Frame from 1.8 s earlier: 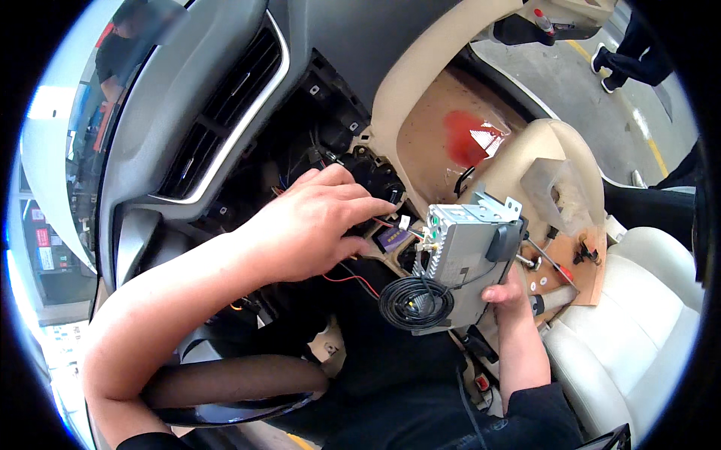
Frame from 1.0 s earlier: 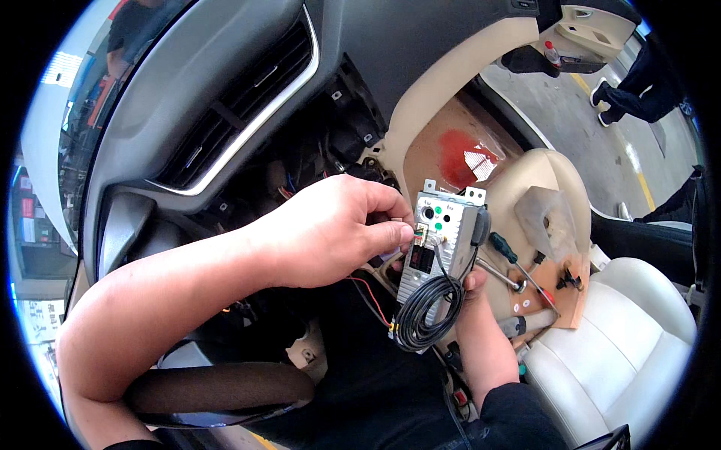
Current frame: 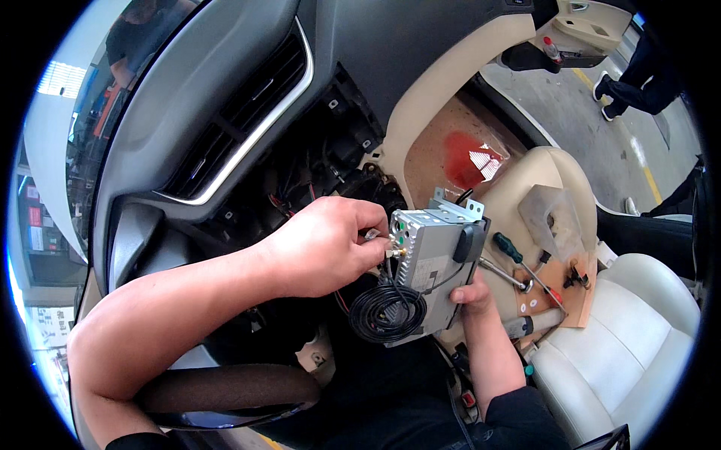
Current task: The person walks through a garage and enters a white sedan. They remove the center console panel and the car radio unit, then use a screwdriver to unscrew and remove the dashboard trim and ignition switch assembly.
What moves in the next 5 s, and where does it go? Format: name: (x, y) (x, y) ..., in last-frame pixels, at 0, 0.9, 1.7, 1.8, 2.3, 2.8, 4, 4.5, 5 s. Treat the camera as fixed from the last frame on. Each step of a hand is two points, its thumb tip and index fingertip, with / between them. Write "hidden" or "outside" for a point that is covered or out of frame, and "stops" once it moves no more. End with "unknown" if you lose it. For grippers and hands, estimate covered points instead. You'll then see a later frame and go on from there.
silver car radio with coiled antenna cable: (434, 272) (463, 259) (433, 272) (433, 271) (433, 268) (433, 265) (427, 263) (419, 267) (420, 268)
red and black cable with white connector: (371, 234) (362, 173) stops
cable with yellow RCA plug: hidden (433, 252) (408, 262) (409, 261) (400, 267) (391, 272) hidden hidden hidden
left hand: (389, 246)/(372, 249) (394, 254)/(395, 241) (405, 258)/(405, 239) (400, 259)/(397, 245) (390, 261)/(389, 249) (384, 267)/(387, 263) (368, 281)/(383, 271) (374, 274)/(380, 264) (371, 292)/(381, 285)
right hand: (455, 296)/(430, 236) (498, 266)/(451, 228) (471, 262)/(421, 241) (470, 263)/(421, 240) unknown

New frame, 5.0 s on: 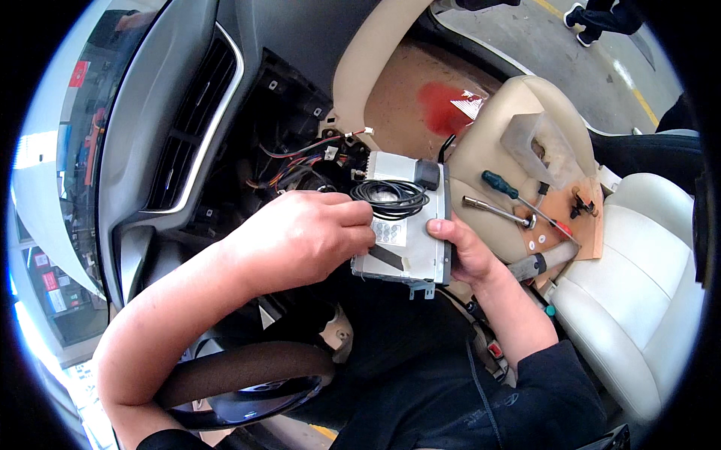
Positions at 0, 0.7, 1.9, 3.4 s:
silver car radio with coiled antenna cable: (403, 220) (396, 225) (392, 228) (456, 200)
left hand: (351, 254)/(359, 244) (356, 250)/(355, 238) (370, 263)/(369, 253) (377, 221)/(372, 231)
right hand: (433, 221)/(403, 198) (420, 229)/(396, 201) (415, 233)/(395, 195) (504, 216)/(453, 169)

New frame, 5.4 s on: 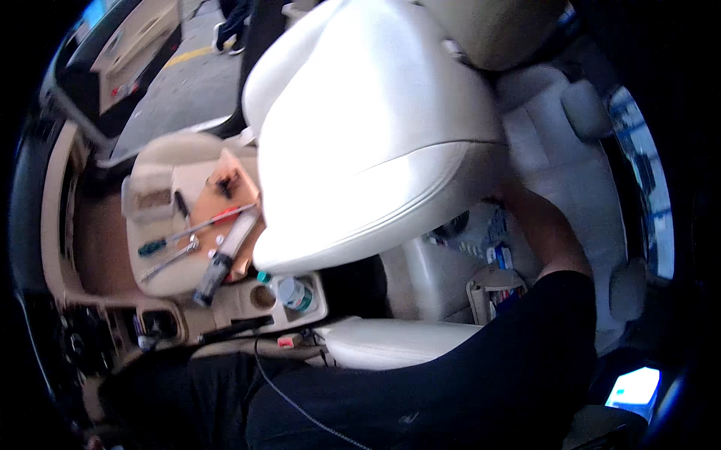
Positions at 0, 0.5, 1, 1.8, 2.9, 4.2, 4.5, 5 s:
red and black cable with white connector: (60, 326) (60, 326) (60, 326) (60, 326) (62, 343) hidden hidden hidden
right hand: (466, 181)/(465, 183) (500, 200)/(493, 210) (492, 202)/(498, 213) (376, 112)/(311, 15) (50, 335)/(52, 331) (64, 338)/(64, 337) (70, 360)/(68, 348) (89, 325)/(86, 322)

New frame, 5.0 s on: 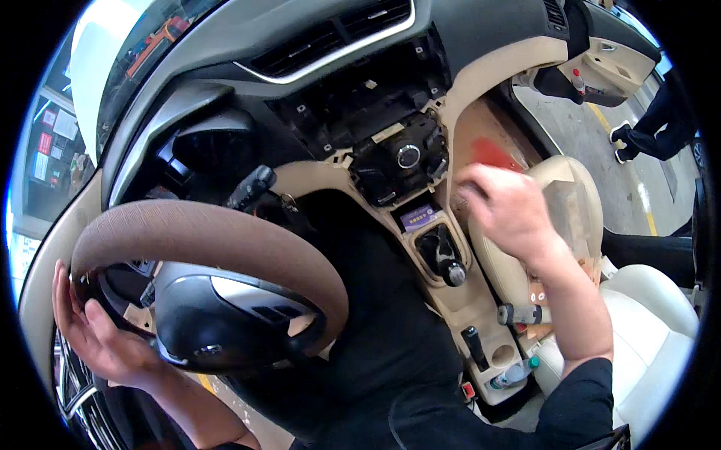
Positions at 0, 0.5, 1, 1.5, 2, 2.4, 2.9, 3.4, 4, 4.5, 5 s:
teal-handled screwdriver: (532, 243) (532, 243) (532, 243) (532, 243) (532, 243) (526, 246) (602, 258) (519, 254) (513, 232) (518, 225) (513, 222)
clear plastic container: (567, 210) (563, 205) (566, 229) (572, 218) stops
left hand: (87, 307)/(62, 269) (439, 271)/(437, 267) (427, 262)/(424, 252) (430, 267)/(425, 257) (425, 267)/(421, 257) (432, 269)/(432, 261) (496, 198)/(511, 194) (442, 157)/(447, 149) (449, 147)/(457, 144) (450, 147)/(461, 150) (451, 150)/(463, 151)
right hand: (469, 192)/(464, 180) (583, 252)/(580, 251) (552, 289)/(553, 278) (534, 275)/(535, 266) (540, 259)/(543, 247) (523, 250)/(523, 227) (608, 296)/(616, 262) (545, 331)/(546, 285) (542, 306)/(540, 260) (550, 297)/(545, 253) (549, 298)/(539, 254)

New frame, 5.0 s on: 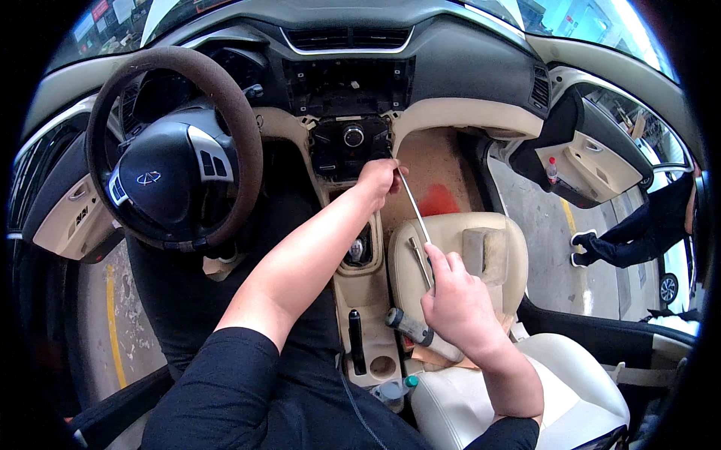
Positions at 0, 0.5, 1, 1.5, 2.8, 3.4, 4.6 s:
teal-handled screwdriver: (420, 222) (422, 219) (431, 219) (431, 218) (421, 221) (434, 229) (467, 237)
left hand: (396, 161)/(406, 166) (417, 199)/(426, 202) (416, 182)/(425, 188) (422, 190)/(427, 196) (411, 185)/(423, 189) (393, 158)/(386, 146) (381, 148)/(381, 145)
right hand: (433, 292)/(432, 247) (427, 269)/(434, 235) (433, 236)/(462, 219) (448, 266)/(464, 260) (424, 275)/(451, 253) (440, 275)/(468, 257) (444, 277)/(463, 259)

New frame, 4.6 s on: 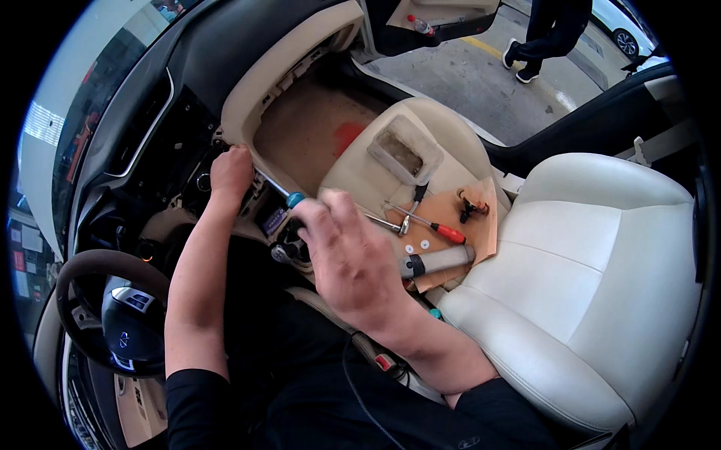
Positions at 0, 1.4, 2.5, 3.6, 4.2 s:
teal-handled screwdriver: (282, 191) (331, 297) (285, 187) (264, 188) (239, 177)
left hand: (243, 160)/(241, 157) (402, 140)/(403, 133) (235, 146)/(246, 138) (243, 151)/(257, 155) (250, 158)/(262, 155)
right hand: (315, 234)/(309, 207) (306, 308)/(303, 290) (298, 241)/(299, 237) (297, 245)/(274, 240) (264, 223)/(243, 208)

